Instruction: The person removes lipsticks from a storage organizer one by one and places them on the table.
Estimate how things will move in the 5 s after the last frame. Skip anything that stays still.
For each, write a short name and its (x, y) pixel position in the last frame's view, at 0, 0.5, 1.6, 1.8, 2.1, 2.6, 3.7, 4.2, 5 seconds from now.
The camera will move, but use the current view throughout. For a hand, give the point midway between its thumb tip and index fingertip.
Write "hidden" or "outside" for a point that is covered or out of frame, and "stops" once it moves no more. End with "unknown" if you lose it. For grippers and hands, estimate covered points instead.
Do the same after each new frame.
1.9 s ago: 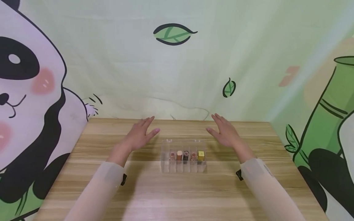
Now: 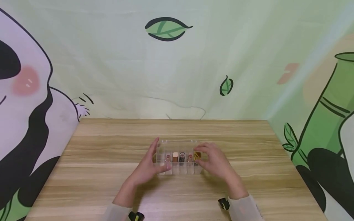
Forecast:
square gold and black lipstick: (197, 157) (197, 157) (197, 157) (197, 157) (197, 156) (197, 157) (198, 155) (198, 154) (199, 150)
right hand: (191, 152) (192, 152) (192, 152) (192, 152) (192, 152) (192, 151) (193, 150) (194, 149) (196, 146)

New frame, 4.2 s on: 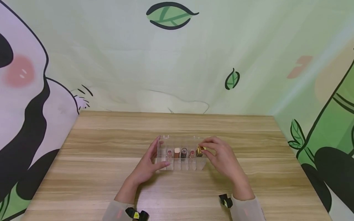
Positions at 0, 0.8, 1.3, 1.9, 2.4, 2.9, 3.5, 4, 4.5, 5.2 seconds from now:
square gold and black lipstick: (200, 151) (202, 147) (204, 143) (211, 138) (213, 140) (210, 144) (210, 146) stops
right hand: (197, 146) (199, 143) (202, 141) (210, 135) (211, 137) (208, 139) (206, 141) stops

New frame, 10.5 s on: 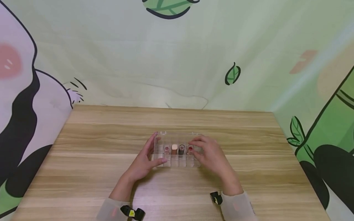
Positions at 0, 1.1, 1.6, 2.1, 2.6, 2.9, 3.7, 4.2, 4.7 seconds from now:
slim rose-gold lipstick with clear cap: (190, 150) (190, 150) (190, 150) (190, 149) (191, 148) (191, 147) (195, 145) (200, 140) (205, 138)
right hand: (187, 145) (185, 145) (186, 144) (187, 144) (188, 142) (189, 141) (194, 138) (201, 135) (206, 132)

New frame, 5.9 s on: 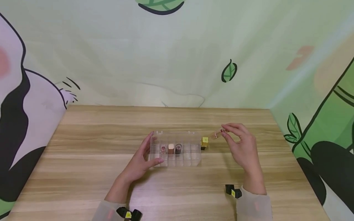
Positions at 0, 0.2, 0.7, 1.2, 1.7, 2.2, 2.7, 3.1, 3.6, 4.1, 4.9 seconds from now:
slim rose-gold lipstick with clear cap: (218, 134) (218, 135) (216, 137) (215, 139) (214, 141) (213, 142) stops
right hand: (216, 129) (216, 129) (214, 131) (213, 132) (211, 134) (210, 135) stops

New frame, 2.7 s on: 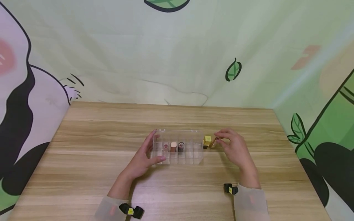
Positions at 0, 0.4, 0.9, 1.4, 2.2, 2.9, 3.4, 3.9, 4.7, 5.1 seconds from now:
right hand: (211, 136) (211, 136) (211, 137) (212, 137) (212, 136) (211, 134) (209, 134) (205, 135) (196, 137) (191, 139)

